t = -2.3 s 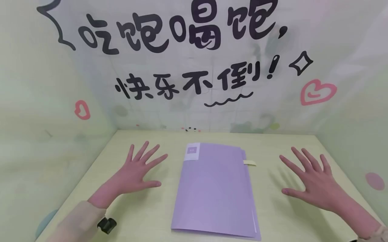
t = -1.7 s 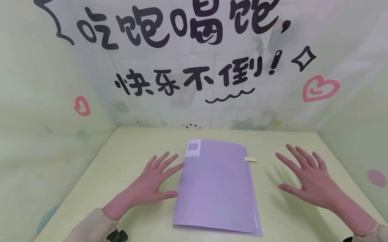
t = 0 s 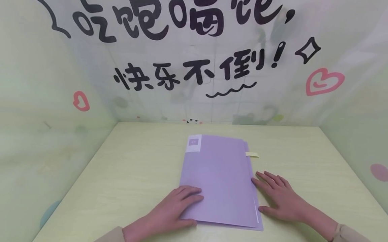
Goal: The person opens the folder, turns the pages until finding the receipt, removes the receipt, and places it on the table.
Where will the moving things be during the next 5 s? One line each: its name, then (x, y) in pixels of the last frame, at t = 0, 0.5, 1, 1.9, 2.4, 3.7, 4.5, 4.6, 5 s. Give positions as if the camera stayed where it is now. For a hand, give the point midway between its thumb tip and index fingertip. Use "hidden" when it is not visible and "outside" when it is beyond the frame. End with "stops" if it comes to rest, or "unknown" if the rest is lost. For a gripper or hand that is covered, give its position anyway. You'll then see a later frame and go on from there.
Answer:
purple folder: (219, 181) (220, 181) (219, 181) (219, 179) (216, 175) (184, 176) stops
left hand: (194, 209) (195, 213) (195, 213) (189, 212) (180, 207) (140, 194) (120, 192) (117, 192) (107, 190)

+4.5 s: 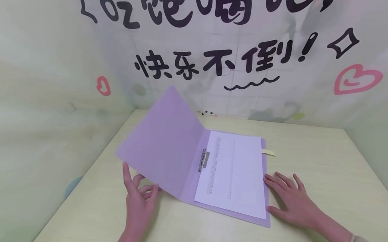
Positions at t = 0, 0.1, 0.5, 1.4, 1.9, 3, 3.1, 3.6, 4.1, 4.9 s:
left hand: (136, 176) (133, 176) (124, 173) (139, 175) (138, 186) (152, 177) (153, 176) (167, 173) (196, 176) (188, 180)
right hand: (259, 192) (259, 192) (259, 193) (260, 192) (262, 191) (262, 171) (262, 168) (260, 164) stops

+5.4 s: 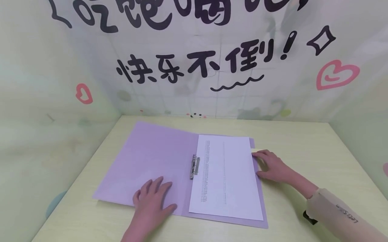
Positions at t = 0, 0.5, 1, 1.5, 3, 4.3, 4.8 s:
white printed page: (225, 175) (225, 175) (225, 176) (225, 175) (198, 169) (192, 173) (185, 171)
right hand: (249, 163) (249, 163) (247, 158) (242, 154) (201, 157) (188, 162) (180, 162)

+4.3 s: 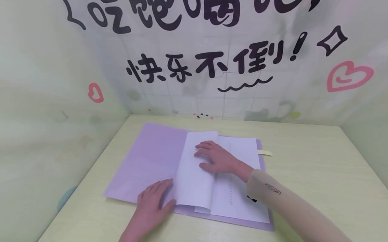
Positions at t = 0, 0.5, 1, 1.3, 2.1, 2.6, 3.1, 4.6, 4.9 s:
white printed page: (196, 171) (189, 169) (182, 168) stops
white printed page: (235, 183) (235, 183) (235, 183) (235, 183) (235, 183) (235, 183) (226, 175) (230, 174) (229, 172)
left hand: (169, 190) (167, 195) (157, 192) (153, 189) stops
right hand: (193, 160) (185, 160) (193, 151) (211, 143) (246, 139) (246, 144) (246, 145) (249, 145) (248, 141)

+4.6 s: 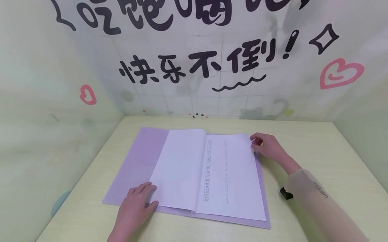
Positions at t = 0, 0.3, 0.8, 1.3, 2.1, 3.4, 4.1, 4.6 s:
white printed page: (230, 175) (230, 174) (231, 173) (230, 172) (216, 170) (174, 171) stops
right hand: (245, 143) (244, 140) (240, 132) (239, 133) (215, 120) (164, 130) (164, 139) (165, 141)

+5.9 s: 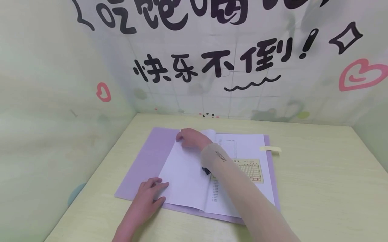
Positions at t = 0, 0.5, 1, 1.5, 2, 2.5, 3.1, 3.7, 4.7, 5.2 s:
yellow paper receipt: (247, 170) (247, 170) (247, 170) (247, 170) (247, 170) (247, 170) (238, 171) stops
right hand: (174, 142) (175, 131) (198, 127) (222, 136) (236, 152) (244, 166) (244, 173) (246, 172) (248, 172) (248, 169)

